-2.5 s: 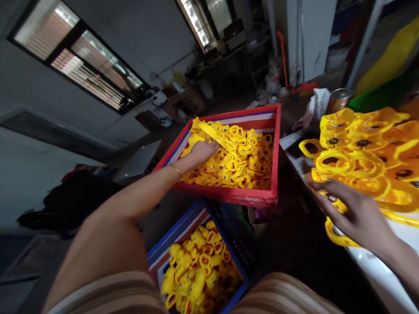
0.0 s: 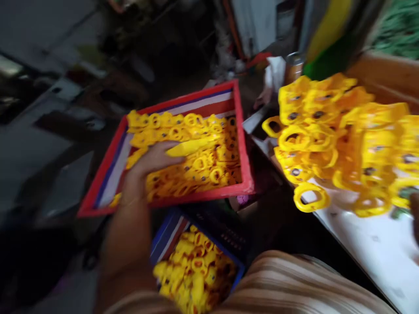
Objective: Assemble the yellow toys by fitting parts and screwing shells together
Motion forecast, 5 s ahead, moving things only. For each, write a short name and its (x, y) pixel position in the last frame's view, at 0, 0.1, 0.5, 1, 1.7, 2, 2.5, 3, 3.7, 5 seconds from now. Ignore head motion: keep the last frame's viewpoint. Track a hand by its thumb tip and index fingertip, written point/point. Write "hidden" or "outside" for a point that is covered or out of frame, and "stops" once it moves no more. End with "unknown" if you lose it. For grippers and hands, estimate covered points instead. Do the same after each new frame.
yellow wired shell half: (191, 147) (203, 142) outside outside outside outside outside outside outside outside
yellow shell half with orange lever: hidden outside outside outside outside outside outside outside outside (417, 288)
left hand: (191, 155)/(185, 150) (195, 159)/(198, 137) (381, 146)/outside outside outside outside outside outside outside outside

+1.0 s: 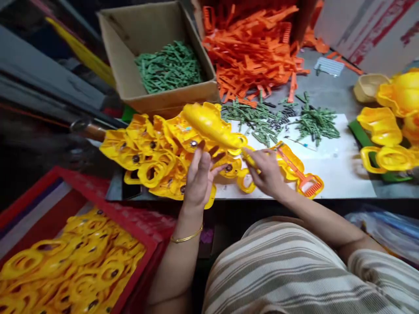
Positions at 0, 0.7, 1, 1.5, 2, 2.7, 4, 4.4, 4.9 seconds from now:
yellow wired shell half: (216, 129) (297, 173) (313, 179) (313, 181) (316, 183) (331, 142) (333, 150) (306, 160) (293, 165)
yellow shell half with orange lever: (295, 168) (295, 168) (295, 168) (295, 168) (295, 168) (295, 168) (285, 178) (279, 176) (280, 179)
left hand: (205, 151)/(211, 141) (286, 151)/(299, 150) (295, 152)/(311, 153) (318, 192)/(303, 167) (321, 189)/(308, 176) (263, 161)/(273, 157) (270, 148)/(290, 148) (269, 152)/(284, 146) (265, 155)/(283, 151)
right hand: (248, 163)/(238, 149) (342, 173)/(323, 172) (336, 181)/(304, 185) (324, 184)/(301, 183) (326, 187)/(308, 188) (340, 144)/(333, 148) (338, 152)/(322, 147) (306, 171)/(315, 145) (295, 177)/(306, 151)

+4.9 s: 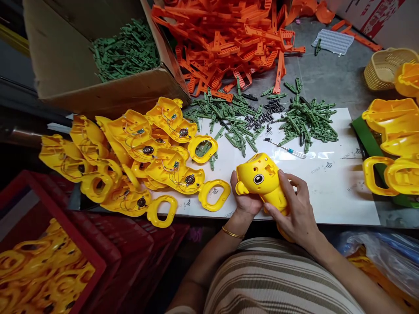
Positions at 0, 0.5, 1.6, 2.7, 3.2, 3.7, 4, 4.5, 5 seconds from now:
yellow wired shell half: (266, 185) (263, 182) (267, 182) (273, 186) (279, 194) (273, 208) stops
yellow shell half with orange lever: (262, 192) (261, 188) (264, 190) (267, 180) (269, 184) (263, 199) (262, 200) (263, 199) (260, 201)
left hand: (233, 169)/(258, 163) (231, 169)/(261, 163) (235, 168)/(262, 160) (260, 187)/(261, 161) (274, 201)/(260, 168) (274, 220)/(263, 188) (272, 220)/(262, 188) (275, 214)/(263, 184) (270, 212)/(261, 186)
right hand: (267, 202)/(280, 170) (267, 201)/(278, 169) (270, 201)/(280, 166) (274, 206)/(285, 179) (273, 211)/(296, 173) (273, 227)/(283, 189) (270, 229)/(282, 189) (272, 227)/(283, 186) (274, 228)/(279, 186)

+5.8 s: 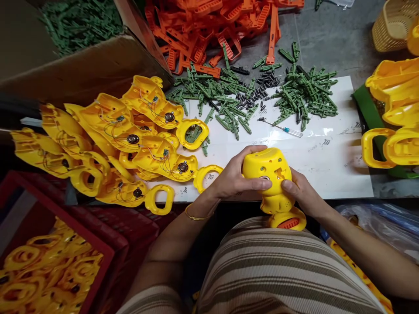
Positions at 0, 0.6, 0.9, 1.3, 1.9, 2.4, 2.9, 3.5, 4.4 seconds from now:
yellow wired shell half: (273, 183) (273, 193) (280, 196) (290, 200) hidden (292, 196) (282, 179) (279, 135) (302, 203)
yellow shell half with orange lever: (271, 181) (271, 191) (278, 193) (287, 195) (328, 200) (291, 194) (281, 181) (275, 140) (295, 207)
left hand: (272, 186)/(267, 151) (272, 183)/(266, 167) (246, 183)/(244, 191) (244, 180)/(252, 160) (273, 192)/(270, 167) (279, 175)/(271, 156) (292, 190)/(284, 183) (272, 165)/(271, 162) (250, 166)/(264, 155)
right hand: (279, 181)/(267, 173) (287, 182)/(275, 174) (287, 195)/(274, 174) (280, 205)/(274, 179) (290, 203)/(272, 177) (301, 165)/(273, 163) (303, 136)/(268, 141) (287, 160)/(283, 177) (276, 203)/(275, 197)

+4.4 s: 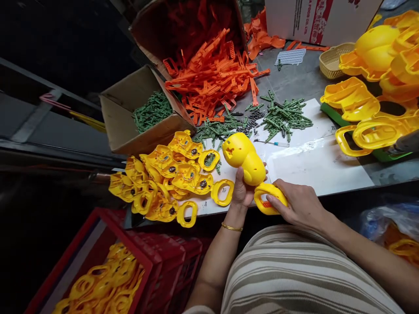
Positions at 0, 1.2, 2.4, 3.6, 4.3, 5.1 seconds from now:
yellow wired shell half: (247, 164) (286, 192) (274, 147) (284, 54) stops
yellow shell half with orange lever: (246, 167) (284, 188) (274, 150) (283, 57) stops
empty yellow shell half: (351, 105) (351, 105) (351, 105) (351, 105) (351, 105) (333, 88)
left hand: (240, 166)/(256, 162) (287, 195)/(275, 172) (263, 164)/(263, 167) (245, 119)/(249, 126) (239, 62)/(245, 72) (314, 78)/(311, 90)
right hand: (269, 194)/(273, 194) (299, 161)/(278, 166) (309, 105)/(276, 123) unknown

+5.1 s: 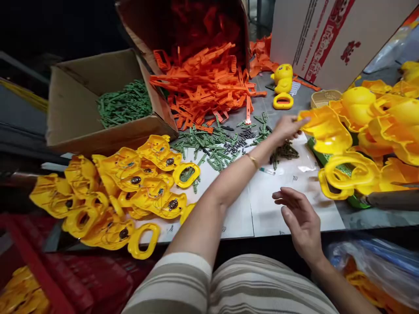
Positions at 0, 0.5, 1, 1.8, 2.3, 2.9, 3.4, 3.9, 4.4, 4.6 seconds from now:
empty yellow shell half: (326, 135) (264, 209) stops
small green plastic link: hidden hidden (233, 159) (240, 177) (248, 179) (248, 179) (250, 181) (251, 180) stops
small green plastic link: hidden hidden (288, 162) (280, 169) (271, 175) (269, 177) (267, 178) (266, 178) (261, 178) (263, 175)
left hand: (309, 119)/(305, 129) (253, 188)/(252, 184) (229, 170)/(236, 169) (240, 172)/(239, 172) (249, 179)/(250, 176) (249, 181)/(250, 176) (252, 181)/(254, 177) stops
right hand: (287, 212)/(286, 195) (281, 163)/(278, 161) (285, 169)/(286, 159) (279, 170)/(273, 170) (268, 177)/(266, 177) (267, 178)/(265, 177) (265, 179)/(265, 178) stops

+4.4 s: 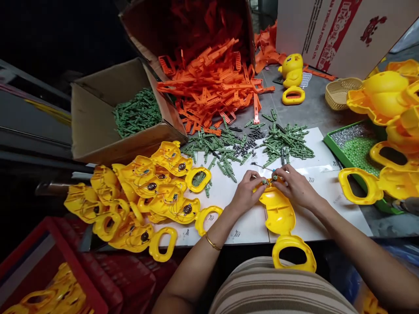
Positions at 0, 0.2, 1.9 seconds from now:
small green plastic link: (264, 182) (265, 179) (256, 192)
small green plastic link: (274, 179) (275, 176) (266, 191)
left hand: (264, 183)/(268, 180) (265, 183)/(267, 179) (238, 178)/(238, 190)
right hand: (275, 181)/(274, 178) (276, 181)/(275, 179) (250, 164)/(241, 152)

